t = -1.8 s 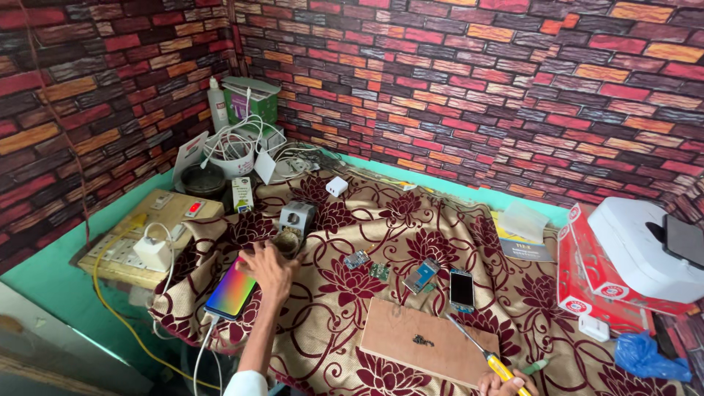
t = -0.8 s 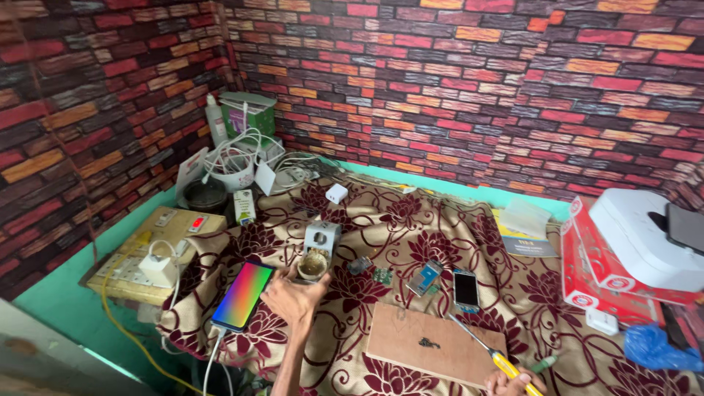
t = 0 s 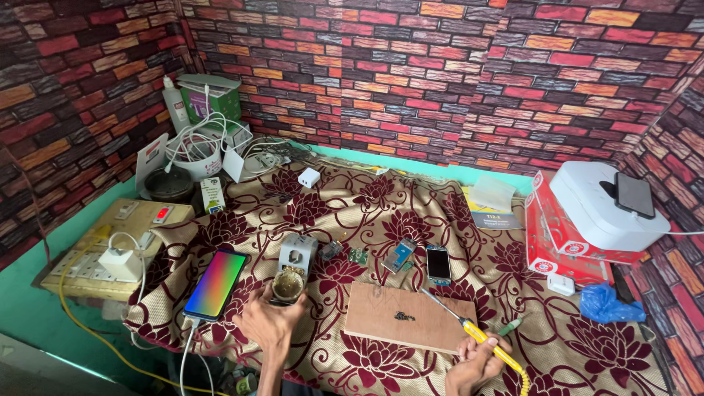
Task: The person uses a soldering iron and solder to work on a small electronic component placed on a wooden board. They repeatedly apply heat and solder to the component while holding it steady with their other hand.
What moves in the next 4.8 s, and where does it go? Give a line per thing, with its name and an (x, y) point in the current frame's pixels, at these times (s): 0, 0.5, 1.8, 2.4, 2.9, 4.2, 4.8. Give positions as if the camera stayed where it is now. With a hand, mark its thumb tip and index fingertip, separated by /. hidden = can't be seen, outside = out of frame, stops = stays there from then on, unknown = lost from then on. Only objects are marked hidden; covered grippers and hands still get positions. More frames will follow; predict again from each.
yellow soldering iron: (473, 330) (471, 331) (474, 332) (475, 333) (464, 332) (489, 316) (506, 338)
left hand: (300, 296)/(269, 292) (304, 275)/(272, 284) (307, 287)/(275, 270) (364, 351)/(344, 333) (305, 302)/(269, 280) (302, 355)/(287, 348) (365, 346)/(372, 285)
right hand: (493, 339)/(486, 337) (492, 341)/(484, 339) (497, 340)/(488, 338) (496, 345)/(491, 340) (488, 347)/(485, 339) (514, 328)/(504, 320) (532, 353)/(520, 344)

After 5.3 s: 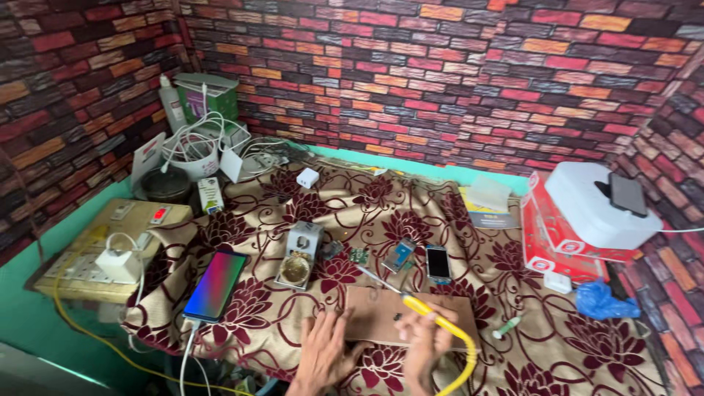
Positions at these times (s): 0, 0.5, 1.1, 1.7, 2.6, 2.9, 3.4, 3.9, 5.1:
yellow soldering iron: (415, 304) (334, 283) (323, 285) (321, 286) (319, 288) (324, 285) (324, 284) (323, 283) (438, 322)
left hand: (364, 348)/(349, 309) (339, 349)/(332, 335) (330, 350)/(328, 344) (329, 352)/(326, 347) (331, 358)/(328, 356) (331, 352)/(331, 349) (328, 354)/(330, 348) (331, 350)/(328, 350) (330, 353)/(335, 339)
right hand: (432, 315)/(427, 308) (346, 286)/(343, 280) (327, 290)/(327, 283) (327, 292)/(327, 286) (325, 293)/(324, 288) (330, 289)/(329, 284) (330, 287)/(329, 283) (331, 285)/(330, 282) (462, 330)/(447, 331)

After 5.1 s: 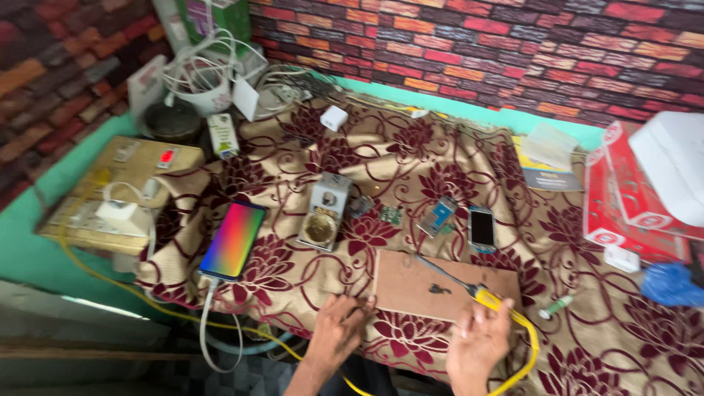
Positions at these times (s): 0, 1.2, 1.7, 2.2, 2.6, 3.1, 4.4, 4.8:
yellow soldering iron: (486, 297) (547, 366) (517, 311) (518, 317) (513, 316) (515, 315) (519, 320) (526, 321)
left hand: (364, 316)/(370, 304) (433, 369)/(417, 368) (422, 302)/(418, 285) (430, 290)/(429, 272) (429, 293)/(427, 275) (432, 292)/(430, 275) (424, 296)/(427, 282) (425, 299)/(426, 285)
right hand: (514, 309)/(496, 308) (588, 385)/(571, 385) (548, 315)/(539, 316) (551, 320)/(543, 322) (544, 316)/(538, 316) (545, 316)/(539, 316) (551, 329)/(541, 328) (554, 327)/(540, 326)

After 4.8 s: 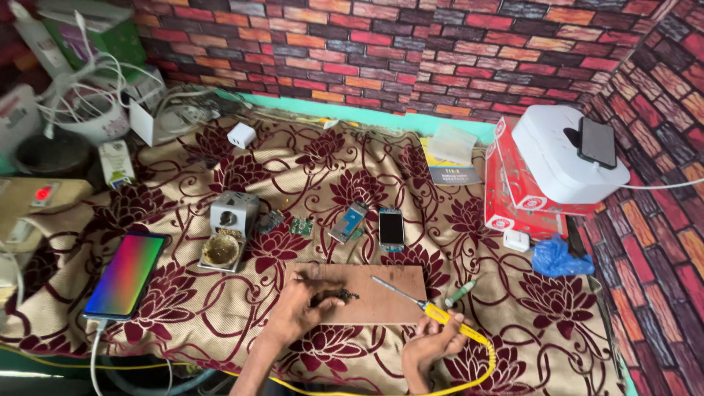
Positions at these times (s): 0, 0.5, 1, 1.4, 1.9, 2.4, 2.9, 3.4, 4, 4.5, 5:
yellow soldering iron: (436, 312) (415, 309) (430, 336) (379, 294) (407, 291) (423, 286) (412, 291) (426, 309) stops
green and white pen-shaped tool: (461, 293) (461, 293) (451, 292) (443, 292) (358, 299) (237, 318) (299, 266) (320, 270) (323, 263) (333, 266) (325, 265)
left hand: (336, 305)/(338, 290) (327, 304)/(325, 286) (521, 302)/(513, 286) (552, 284)/(537, 270) (353, 328)/(343, 309) (233, 328)/(227, 324) (296, 264)/(293, 268) (323, 271)/(320, 270) (327, 261)/(320, 270) (337, 268)/(326, 261) (329, 269)/(327, 267)
right hand: (458, 315)/(448, 315) (439, 315)/(434, 314) (430, 314)/(433, 313) (438, 316)/(444, 312) (422, 308)/(431, 301) (430, 300)/(435, 287) (431, 307)/(424, 293) (457, 311)/(435, 311) stops

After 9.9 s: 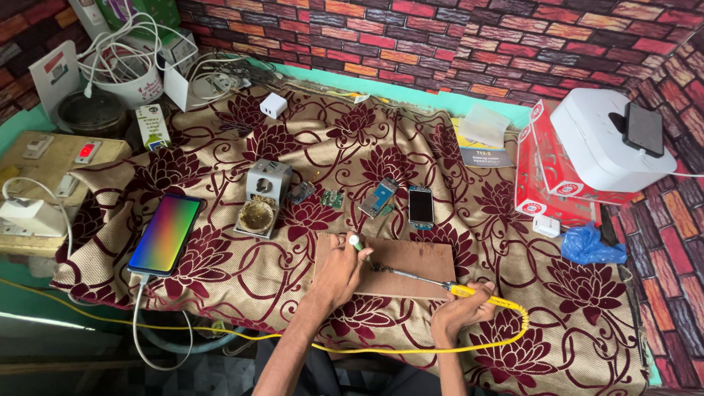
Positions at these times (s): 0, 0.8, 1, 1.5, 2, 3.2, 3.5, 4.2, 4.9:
yellow soldering iron: (461, 290) (461, 288) (462, 289) (456, 290) (455, 289) (461, 289) (460, 290) (444, 280) (457, 281)
right hand: (489, 285)/(469, 289) (490, 283)/(473, 288) (490, 284)/(470, 290) (478, 285)/(468, 284) (480, 285)/(466, 296) (490, 283)/(478, 289) (485, 283)/(474, 288) (470, 265)/(457, 279) (485, 274)/(473, 276)

